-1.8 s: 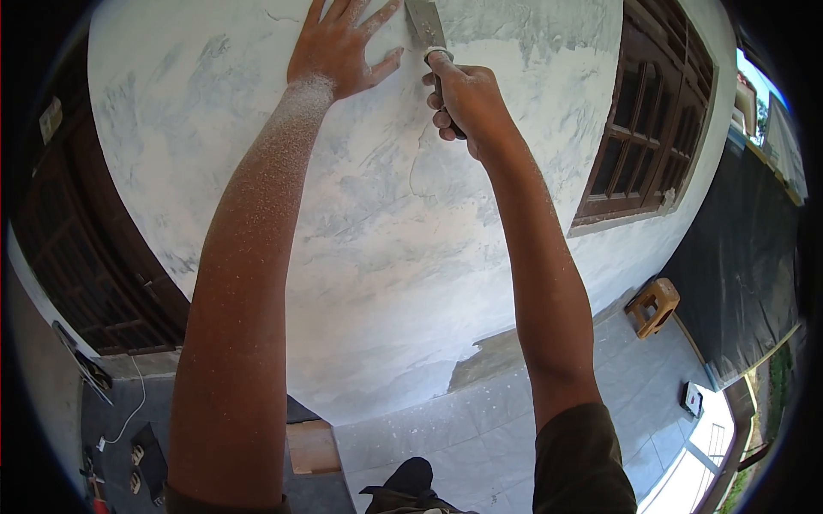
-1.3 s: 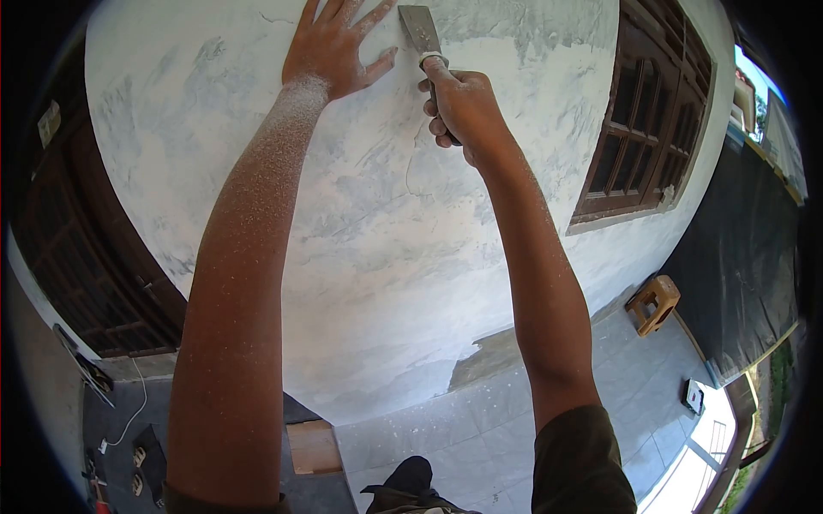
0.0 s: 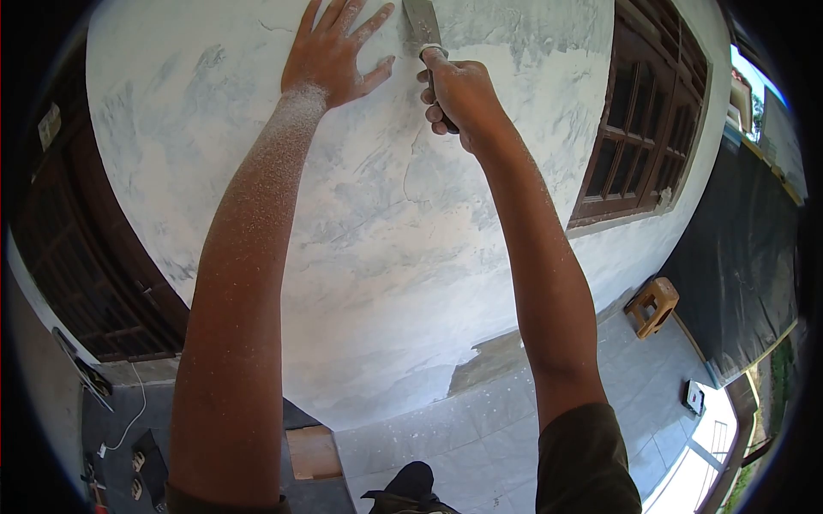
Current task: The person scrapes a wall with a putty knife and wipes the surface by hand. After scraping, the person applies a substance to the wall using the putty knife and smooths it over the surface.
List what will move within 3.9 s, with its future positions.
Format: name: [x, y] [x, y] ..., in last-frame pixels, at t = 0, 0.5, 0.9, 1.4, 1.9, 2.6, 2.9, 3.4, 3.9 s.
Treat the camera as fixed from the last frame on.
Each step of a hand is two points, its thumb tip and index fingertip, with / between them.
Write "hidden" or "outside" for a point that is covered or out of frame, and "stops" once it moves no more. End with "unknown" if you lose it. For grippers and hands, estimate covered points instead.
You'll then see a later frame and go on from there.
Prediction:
metal putty knife with black handle: [431, 48] [434, 70] [439, 75] [434, 44] [435, 67] [433, 62] [433, 52] [435, 43] [437, 37]
right hand: [423, 54]/[419, 88] [426, 67]/[424, 99] [431, 71]/[429, 106] [428, 48]/[425, 82] [427, 63]/[425, 96] [425, 56]/[424, 91] [425, 49]/[424, 84] [427, 45]/[428, 81] [430, 39]/[428, 74]

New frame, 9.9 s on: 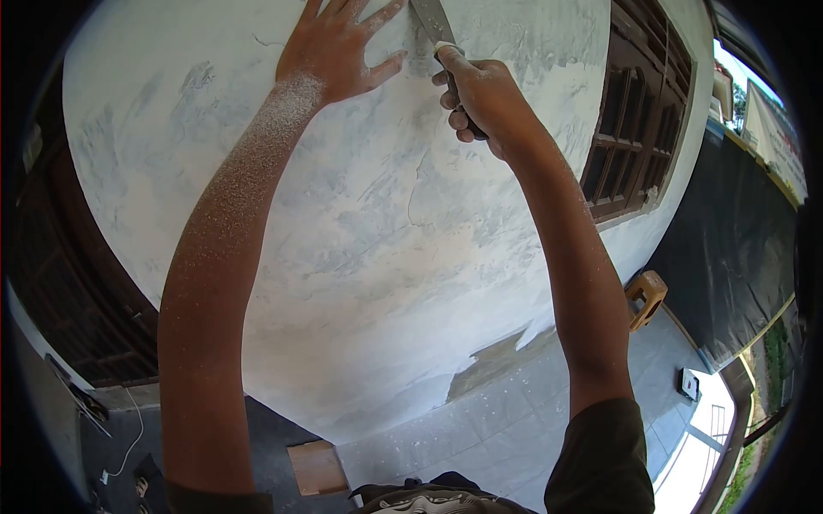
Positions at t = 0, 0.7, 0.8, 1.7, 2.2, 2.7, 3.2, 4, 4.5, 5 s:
metal putty knife with black handle: [445, 46] [451, 49] [450, 58] [447, 33] [447, 60] [446, 28] [447, 59] [447, 35] stops

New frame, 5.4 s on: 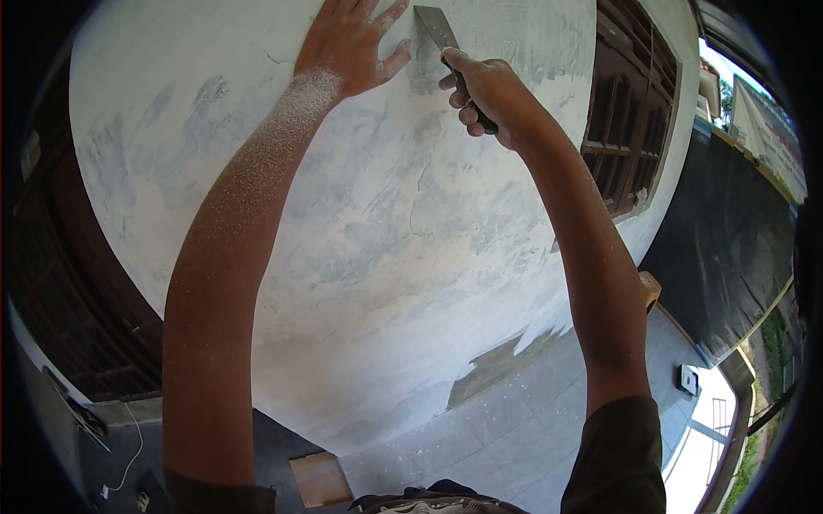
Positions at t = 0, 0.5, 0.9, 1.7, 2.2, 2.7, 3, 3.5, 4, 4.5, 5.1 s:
left hand: [401, 45]/outside [404, 30]/outside [406, 31]/outside [407, 32]/outside stops

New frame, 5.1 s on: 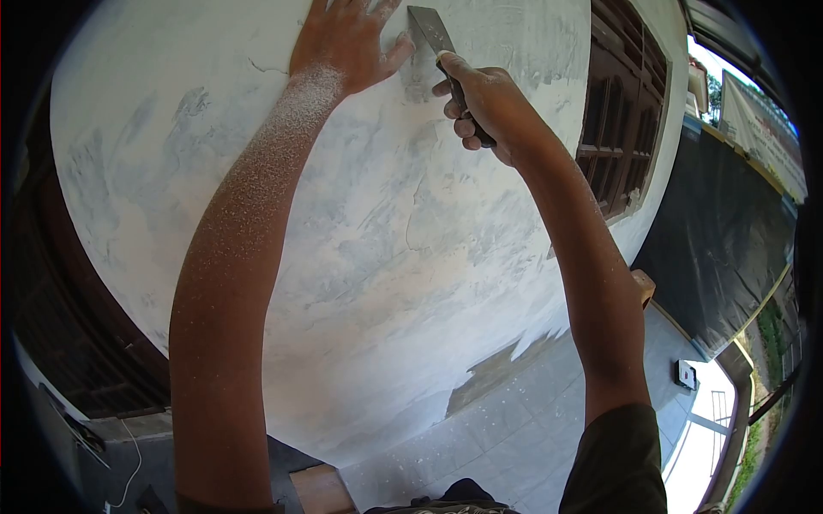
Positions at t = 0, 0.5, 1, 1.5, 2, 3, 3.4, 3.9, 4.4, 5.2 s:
metal putty knife with black handle: [445, 54] [443, 40] [439, 36] [440, 63] [438, 37] [446, 74] [438, 45] [433, 54] [424, 53] [417, 57]
right hand: [444, 51]/[440, 92] [440, 44]/[434, 84] [438, 38]/[431, 77] [440, 55]/[434, 95] [437, 38]/[430, 80] [441, 74]/[434, 116] [433, 49]/[425, 93] [425, 55]/[414, 97] [414, 48]/[403, 82] [466, 22]/[460, 2]

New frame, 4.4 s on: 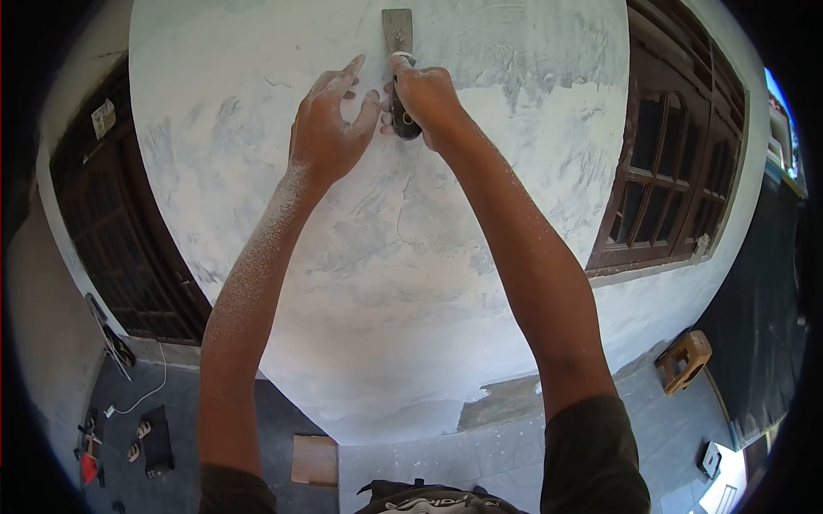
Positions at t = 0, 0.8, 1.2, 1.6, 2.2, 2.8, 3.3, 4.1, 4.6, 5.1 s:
metal putty knife with black handle: [403, 62] [392, 66] [400, 50] [395, 47] [399, 74] [397, 44] [402, 65] [403, 66] [402, 83] [397, 40]
left hand: [378, 94]/[358, 50] [404, 95]/[368, 83] [411, 78]/[382, 52] [405, 72]/[382, 48] [409, 90]/[387, 66] [404, 72]/[385, 47] [410, 90]/[391, 75] [414, 93]/[391, 69] [410, 106]/[387, 81] [405, 71]/[384, 48]
right hand: [389, 58]/[388, 88] [439, 28]/[445, 8] [450, 42]/[449, 5] [451, 38]/[449, 4] [451, 42]/[449, 7] [449, 45]/[452, 6] unknown

